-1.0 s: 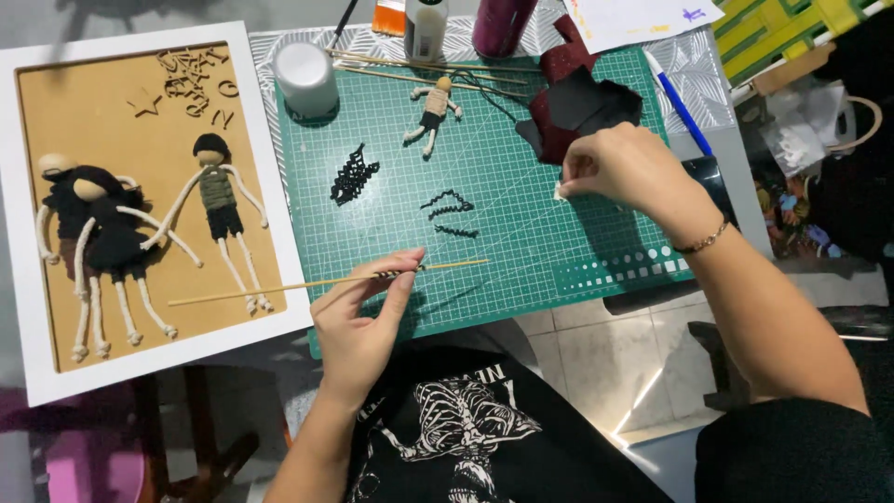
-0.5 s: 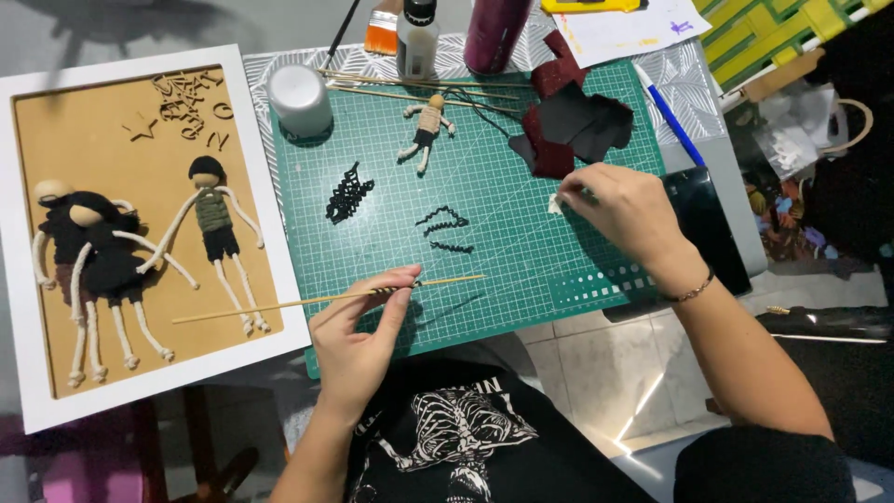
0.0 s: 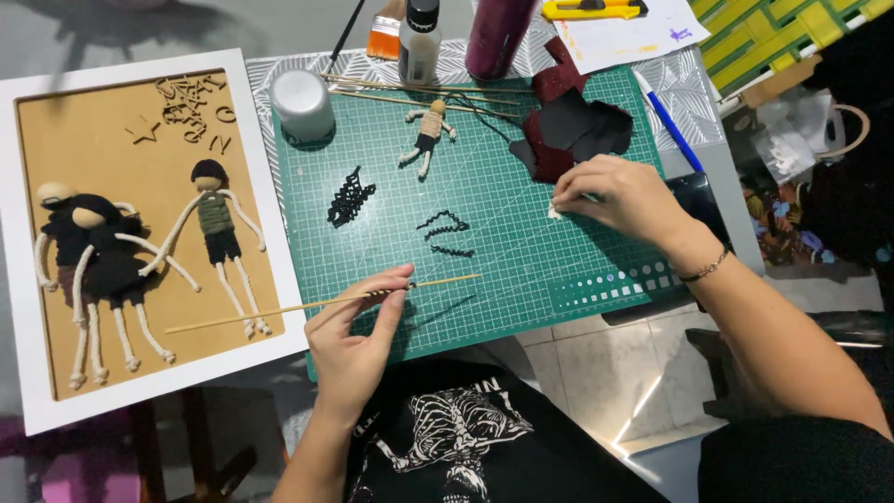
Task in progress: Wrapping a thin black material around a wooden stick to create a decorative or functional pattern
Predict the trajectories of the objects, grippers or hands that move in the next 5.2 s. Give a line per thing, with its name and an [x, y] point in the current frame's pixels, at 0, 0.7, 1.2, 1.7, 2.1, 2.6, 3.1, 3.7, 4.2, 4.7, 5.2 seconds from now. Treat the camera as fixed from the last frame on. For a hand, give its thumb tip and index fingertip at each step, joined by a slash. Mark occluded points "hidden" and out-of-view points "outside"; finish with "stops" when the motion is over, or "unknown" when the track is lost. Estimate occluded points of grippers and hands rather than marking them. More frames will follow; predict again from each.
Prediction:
thin wooden stick: [323, 303] [324, 303] [332, 300] [342, 300] [411, 274] [406, 269] [415, 280] [385, 294] [216, 310] [422, 274] [419, 84]
coiled black string: [388, 291] [387, 292] [391, 292] [402, 293] [447, 279] [451, 271] [431, 274] [470, 287] [447, 273] stops
left hand: [405, 290]/[406, 285] [401, 292]/[409, 289] [404, 290]/[413, 288] [416, 293]/[425, 290] [462, 285]/[468, 280] [434, 278]/[425, 245] [410, 276]/[409, 270] [335, 288]/[338, 285] [140, 336]/[158, 333] [387, 278]/[390, 272] [421, 285]/[400, 252]
right hand: [559, 205]/[567, 205] [561, 209]/[565, 206] [577, 200]/[562, 193] [612, 214]/[614, 204] [597, 202]/[588, 202] [497, 280]/[491, 280] [439, 285]/[429, 276] [463, 289]/[460, 290] [451, 293]/[449, 257] [487, 266]/[471, 262] [475, 100]/[471, 76]

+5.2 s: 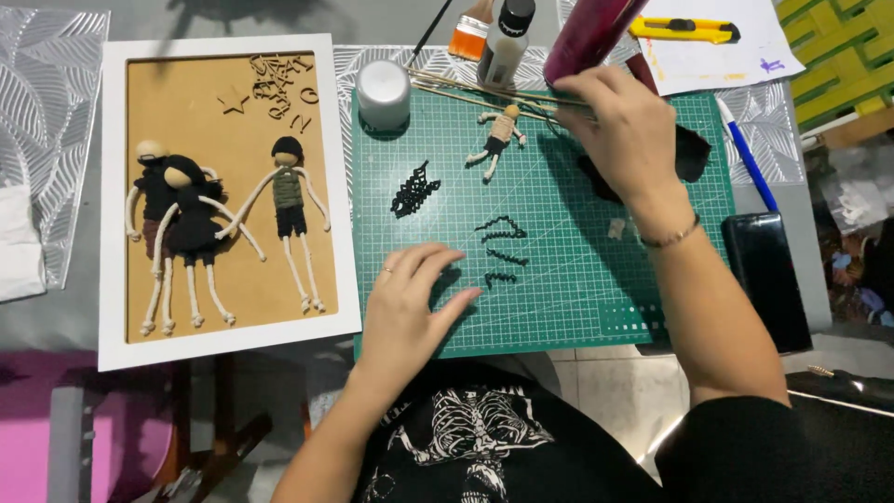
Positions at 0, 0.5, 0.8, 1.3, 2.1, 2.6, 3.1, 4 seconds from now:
coiled black string: [500, 278] [500, 275] [505, 260] [514, 257] [509, 253] [502, 244] [497, 240] [495, 243]
coiled black string: [507, 257] [507, 257] [507, 257] [507, 257] [508, 250] [502, 239] [496, 236] [492, 238]
left hand: [476, 291]/[462, 254] [488, 283]/[484, 271] [486, 260]/[484, 261] [485, 260]/[479, 248] [488, 253]/[481, 254] [482, 249]/[473, 239] [484, 246]/[476, 240] [479, 239]/[475, 241]
right hand: [554, 113]/[555, 88] [515, 274]/[516, 267] [528, 258]/[532, 255] [545, 260]/[546, 240] [534, 250]/[535, 245] [539, 236]/[537, 220] [497, 246]/[494, 233] [493, 232]/[494, 226]

